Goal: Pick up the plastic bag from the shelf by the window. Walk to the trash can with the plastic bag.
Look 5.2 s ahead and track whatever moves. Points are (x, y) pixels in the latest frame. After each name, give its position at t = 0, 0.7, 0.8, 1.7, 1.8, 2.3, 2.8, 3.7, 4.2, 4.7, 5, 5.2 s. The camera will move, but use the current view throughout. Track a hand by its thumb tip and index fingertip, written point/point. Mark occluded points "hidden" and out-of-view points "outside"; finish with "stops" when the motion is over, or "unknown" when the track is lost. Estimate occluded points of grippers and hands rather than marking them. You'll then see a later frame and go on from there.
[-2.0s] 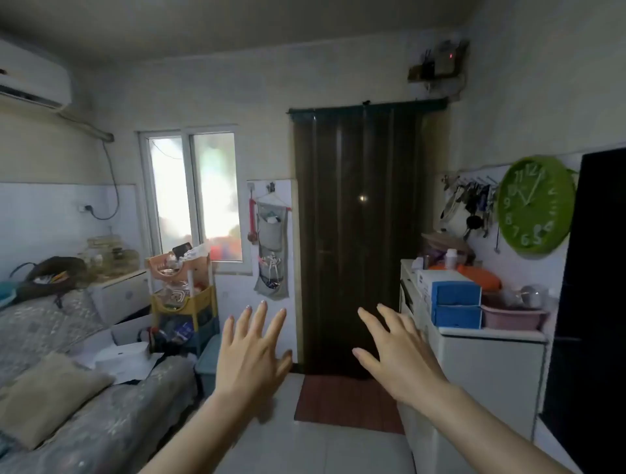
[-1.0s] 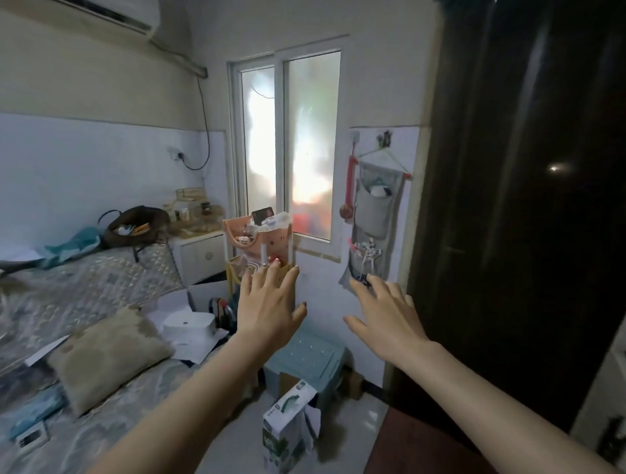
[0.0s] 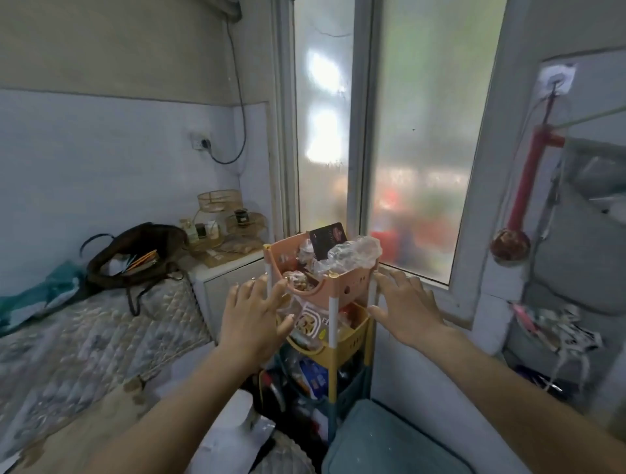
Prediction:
clear plastic bag: (350, 255) (350, 255) (350, 255) (332, 247) (329, 249) (379, 295) hidden hidden hidden hidden hidden hidden
left hand: (295, 309)/(283, 271) (328, 250)/(322, 229) (332, 246)/(324, 226) (334, 231)/(333, 232) (331, 231)/(334, 231) (393, 268)/(423, 253) unknown
right hand: (366, 304)/(374, 269) (354, 248)/(365, 230) (354, 244)/(364, 227) (348, 231)/(356, 228) (349, 233)/(358, 229) (416, 274)/(434, 275) unknown

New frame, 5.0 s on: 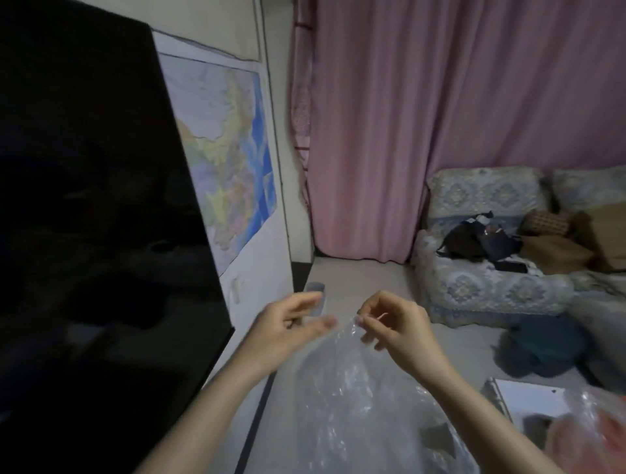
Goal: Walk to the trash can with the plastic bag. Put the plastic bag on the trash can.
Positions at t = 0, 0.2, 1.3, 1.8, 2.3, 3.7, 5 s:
clear plastic bag: (367, 406) (362, 334) (351, 192) (335, 177) (326, 171) (311, 181) (320, 173)
left hand: (335, 319)/(325, 294) (359, 277)/(353, 272) (329, 183)/(329, 181) (329, 167)/(327, 168) (306, 165)/(309, 168) (297, 169)/(299, 164) (308, 170)/(307, 168)
right hand: (356, 316)/(363, 322) (360, 266)/(365, 265) (352, 174)/(354, 172) (323, 163)/(325, 160) (327, 168)/(321, 161) (304, 181)/(297, 177) (302, 163)/(296, 164)

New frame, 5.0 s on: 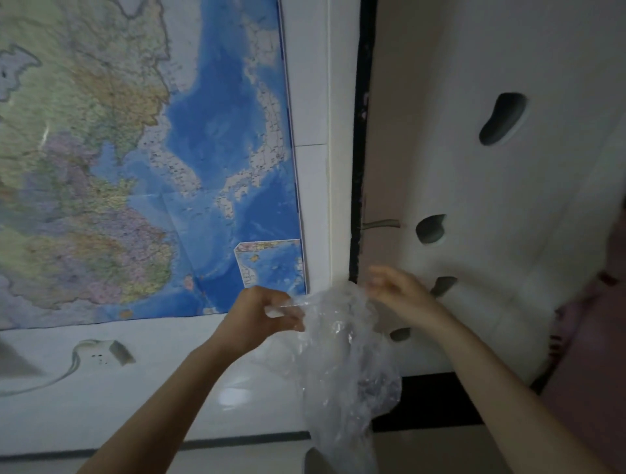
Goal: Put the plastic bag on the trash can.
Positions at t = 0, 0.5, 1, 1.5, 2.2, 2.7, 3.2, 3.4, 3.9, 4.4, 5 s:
clear plastic bag: (342, 371) (320, 368) (320, 393) (327, 357) (338, 376) (348, 390) (347, 424) (340, 420) outside outside outside
left hand: (307, 325)/(307, 317) (253, 338)/(245, 331) (321, 334)/(317, 293) (318, 292)/(303, 299) (283, 319)/(288, 301) (285, 326)/(279, 334) (299, 389)/(297, 380) (306, 392)/(304, 382) (308, 440)/(297, 447) outside/(308, 464) (326, 465)/(313, 446)
right hand: (362, 284)/(361, 268) (355, 294)/(352, 292) (323, 297)/(336, 288) (348, 338)/(357, 298) (399, 301)/(394, 291) (401, 308)/(397, 309) (394, 346)/(389, 349) (377, 393)/(378, 386) (372, 459)/(380, 458) (363, 471)/(379, 450) (357, 466)/(367, 453)

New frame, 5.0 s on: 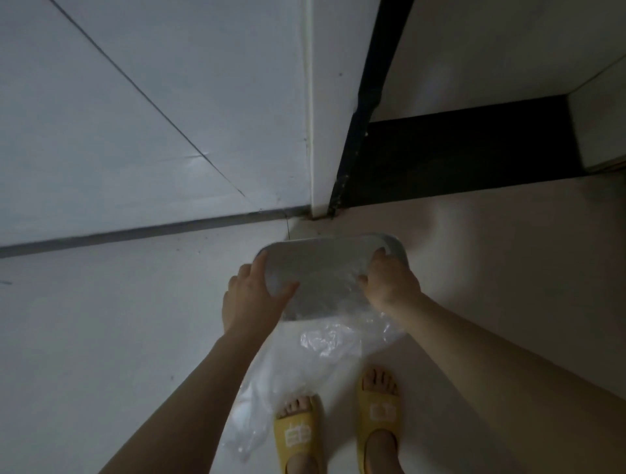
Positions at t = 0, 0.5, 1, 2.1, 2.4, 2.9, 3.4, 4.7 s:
clear plastic bag: (315, 332) (319, 332) (320, 301) (331, 288) (338, 282) (301, 296) (306, 278) (342, 280)
left hand: (297, 280)/(265, 247) (282, 438)/(244, 329) (264, 285)/(256, 267) (239, 290)/(223, 282) (285, 287)/(252, 224) (262, 270)/(258, 265) (251, 238)/(252, 249) (389, 219)/(386, 233)
right hand: (361, 271)/(381, 246) (376, 354)/(396, 279) (380, 267)/(395, 245) (457, 286)/(453, 279) (419, 268)/(427, 237) (318, 267)/(318, 252) (318, 222)/(325, 222) (417, 250)/(409, 255)

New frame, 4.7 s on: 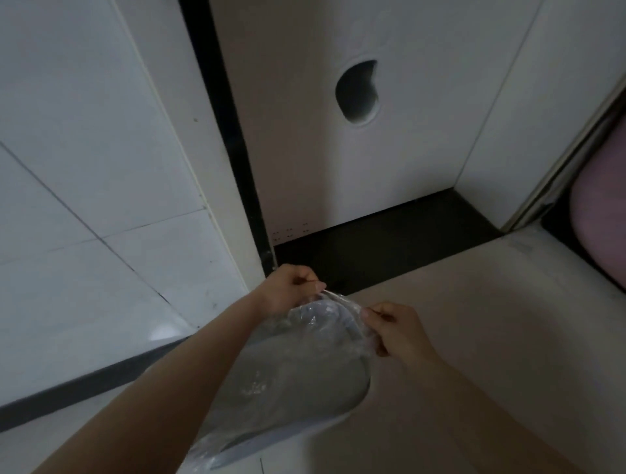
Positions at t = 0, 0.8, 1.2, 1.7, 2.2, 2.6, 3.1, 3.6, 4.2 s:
clear plastic bag: (289, 371) (278, 378) (257, 378) (254, 391) (231, 413) (237, 397) (253, 392) (255, 395) (271, 382)
left hand: (324, 286)/(321, 297) (227, 401)/(239, 353) (266, 433)/(267, 407) outside/(240, 465) outside/(70, 461) (111, 465)/(123, 470) outside outside/(214, 339) outside/(197, 350)
right hand: (364, 310)/(358, 320) (369, 370)/(358, 343) (374, 373)/(378, 380) (362, 432)/(370, 425) (320, 438)/(322, 437) (196, 471)/(196, 433) (205, 461)/(220, 454) (337, 433)/(277, 304) (343, 418)/(331, 291)

